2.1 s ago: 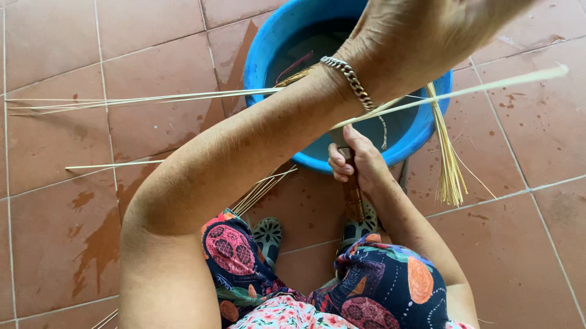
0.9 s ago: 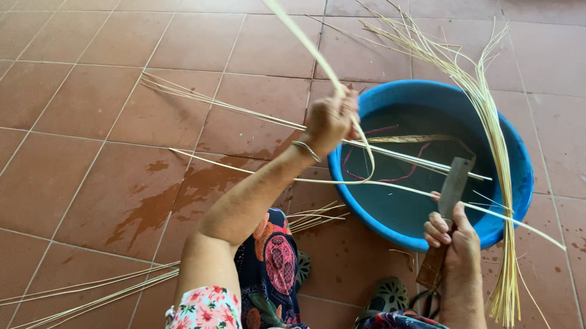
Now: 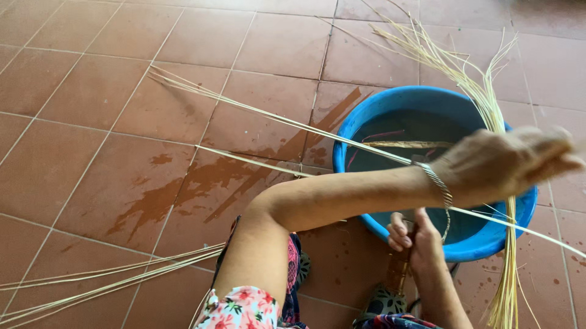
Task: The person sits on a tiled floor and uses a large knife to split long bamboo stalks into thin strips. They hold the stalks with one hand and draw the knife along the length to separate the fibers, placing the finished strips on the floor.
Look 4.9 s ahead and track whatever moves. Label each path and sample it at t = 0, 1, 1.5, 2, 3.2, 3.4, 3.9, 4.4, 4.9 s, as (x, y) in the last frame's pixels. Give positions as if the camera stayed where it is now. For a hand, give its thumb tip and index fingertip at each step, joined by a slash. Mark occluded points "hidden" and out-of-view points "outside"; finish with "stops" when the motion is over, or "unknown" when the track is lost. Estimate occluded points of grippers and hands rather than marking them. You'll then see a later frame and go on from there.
large knife with wooden handle: (405, 239) (439, 234) (440, 228) (418, 238) (440, 210) (432, 201) (399, 216) (412, 208) (441, 211)
long pale bamboo strip: (407, 198) (406, 204) (410, 200) (427, 205) (393, 177) (418, 179) (461, 197) (439, 190) (401, 184)
left hand: (563, 176)/(562, 156) (405, 204)/(397, 207) (408, 201)/(406, 196) (470, 219)/(465, 205) (374, 100)/(378, 108) (456, 133)/(448, 134) (485, 215)/(487, 172) (425, 165)/(420, 166) (359, 106)/(359, 115)
right hand: (425, 202)/(404, 210) (462, 217)/(415, 207) (464, 211)/(425, 199) (436, 212)/(411, 224) (464, 195)/(433, 182) (451, 192)/(421, 193) (405, 197)/(398, 205) (426, 191)/(405, 196) (463, 196)/(432, 188)

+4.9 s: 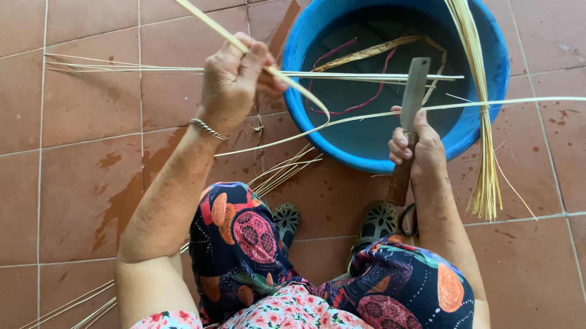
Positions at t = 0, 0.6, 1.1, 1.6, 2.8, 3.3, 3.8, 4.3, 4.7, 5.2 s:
large knife with wooden handle: (407, 131) (379, 155) (406, 147) (376, 156) (378, 157) (370, 163) (355, 168) (360, 157) (371, 146) (343, 181)
long pale bamboo strip: (353, 119) (407, 116) (419, 135) (419, 149) (437, 140) (442, 134) (457, 105) (396, 91) (386, 115) (395, 85)
left hand: (266, 45)/(275, 55) (417, 101)/(417, 61) (348, 140)/(344, 142) (354, 149)/(345, 152) (334, 148)/(323, 155) (345, 148)/(331, 153) (390, 136)/(389, 112) (370, 110)/(362, 101) (337, 104)/(331, 99) (379, 107)/(381, 87)
right hand: (425, 107)/(393, 109) (389, 125)/(368, 132) (435, 137)/(375, 127) (402, 149)/(347, 141) (401, 144)/(354, 141) (389, 144)/(345, 141) (357, 134)/(348, 149) (359, 129)/(349, 142) (377, 123)/(356, 125) (334, 148)/(334, 166)

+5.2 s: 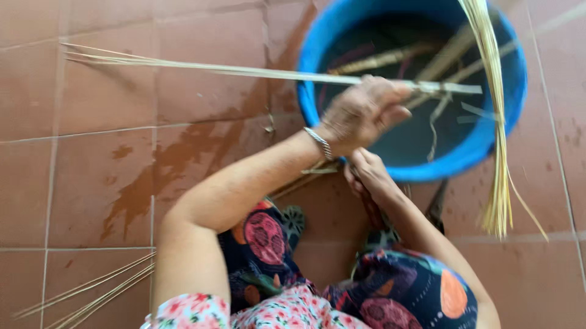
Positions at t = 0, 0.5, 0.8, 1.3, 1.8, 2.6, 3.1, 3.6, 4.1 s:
large knife with wooden handle: (359, 183) (349, 174) (345, 188) (334, 206) (378, 198) (398, 170) (423, 165) (416, 188) (427, 191)
long pale bamboo strip: (421, 91) (427, 106) (425, 98) outside (287, 108) (186, 201) (211, 226) stops
left hand: (406, 112)/(411, 92) (419, 119)/(425, 105) (416, 112)/(419, 106) outside (259, 122)/(262, 120) (141, 230)/(144, 230) (151, 237)/(146, 235) (289, 193)/(294, 189) (293, 185)/(296, 185)
right hand: (353, 150)/(351, 167) (345, 153)/(346, 181) (339, 162)/(339, 191) (328, 180)/(319, 189) (370, 179)/(350, 179) (394, 151)/(379, 152) (418, 148)/(404, 149) (415, 167)/(399, 164) (429, 171)/(413, 165)

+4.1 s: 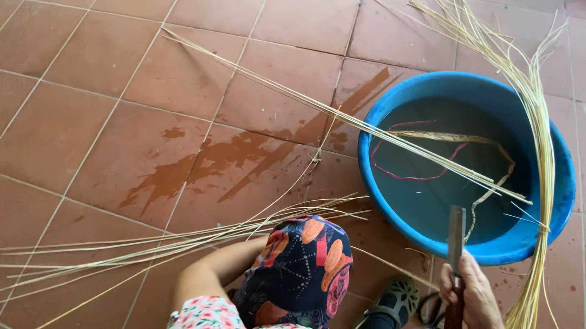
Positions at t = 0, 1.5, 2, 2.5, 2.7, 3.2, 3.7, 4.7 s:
large knife with wooden handle: (455, 272) (523, 261) (481, 249) (486, 256) (489, 258) (485, 257) (476, 252) (482, 255)
long tan bamboo strip: (359, 250) (333, 164) (282, 196) (328, 195) (331, 196) (325, 199) (288, 213) (300, 209)
left hand: (314, 220)/(315, 221) (327, 164)/(324, 167) (462, 215)/(461, 212) (453, 220)/(451, 219) stops
right hand: (463, 254)/(444, 242) (556, 258)/(515, 220) (510, 238)/(466, 220) (516, 251)/(471, 216) (520, 252)/(473, 221) (514, 252)/(470, 220) (505, 251)/(464, 221) (514, 253)/(469, 219)

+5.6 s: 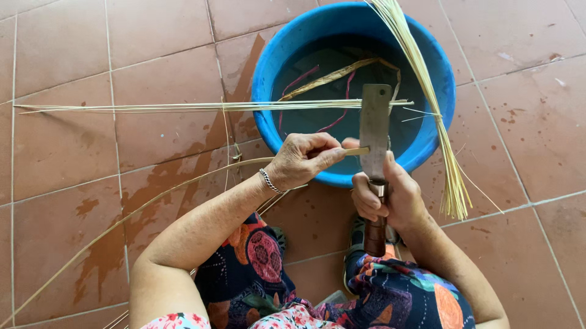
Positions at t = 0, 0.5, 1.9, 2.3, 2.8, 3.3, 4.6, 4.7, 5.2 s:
large knife with wooden handle: (375, 170) (367, 171) (369, 164) (368, 163) (365, 166) (358, 172) (435, 134) (426, 133) (349, 180)
long tan bamboo strip: (174, 189) (170, 198) (152, 233) (148, 233) (146, 274) (152, 280) (285, 192) (282, 184) (304, 179)
left hand: (340, 156)/(341, 156) (340, 153)/(339, 158) (350, 152)/(343, 154) (355, 154)/(353, 153) (364, 155)/(351, 133) (367, 153)/(359, 146) (208, 102)/(215, 105) (241, 96)/(246, 100) (355, 129)/(349, 89)
right hand: (392, 151)/(348, 147) (386, 149)/(344, 155) (390, 149)/(349, 153) (386, 153)/(352, 153) (378, 149)/(354, 157) (369, 151)/(354, 167) (460, 119)/(426, 110) (445, 121)/(410, 110) (345, 154)/(335, 161)

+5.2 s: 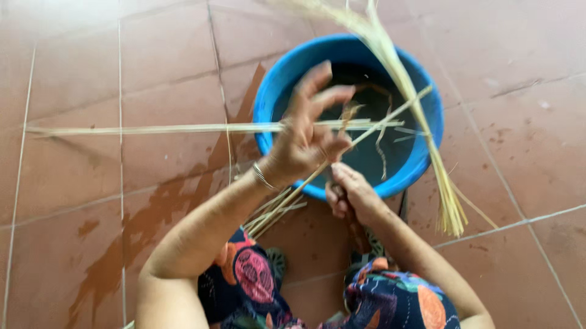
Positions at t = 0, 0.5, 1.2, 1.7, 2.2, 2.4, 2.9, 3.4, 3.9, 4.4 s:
large knife with wooden handle: (341, 192) (343, 181) (393, 150) (371, 151) (362, 158) (374, 158) (368, 165) (376, 188) (385, 197) (397, 209)
long tan bamboo strip: (298, 190) (278, 207) (291, 200) (275, 187) (308, 172) (327, 159) (316, 160) (336, 184) (359, 303) (307, 199)
left hand: (344, 142)/(338, 106) (344, 161)/(339, 166) (202, 96)/(223, 113) (250, 96)/(273, 102) (330, 143)/(328, 121) (329, 162)/(329, 162) (323, 163)/(322, 165) (309, 184)/(309, 181) (221, 251)/(232, 237) (272, 182)/(262, 176)
right hand: (337, 167)/(327, 173) (344, 161)/(334, 171) (410, 129)/(383, 130) (384, 132)/(354, 131) (372, 141)/(346, 140) (392, 141)/(357, 135) (385, 151)/(344, 149) (397, 196)/(359, 188) (359, 322)/(330, 297) (435, 218)/(377, 211)

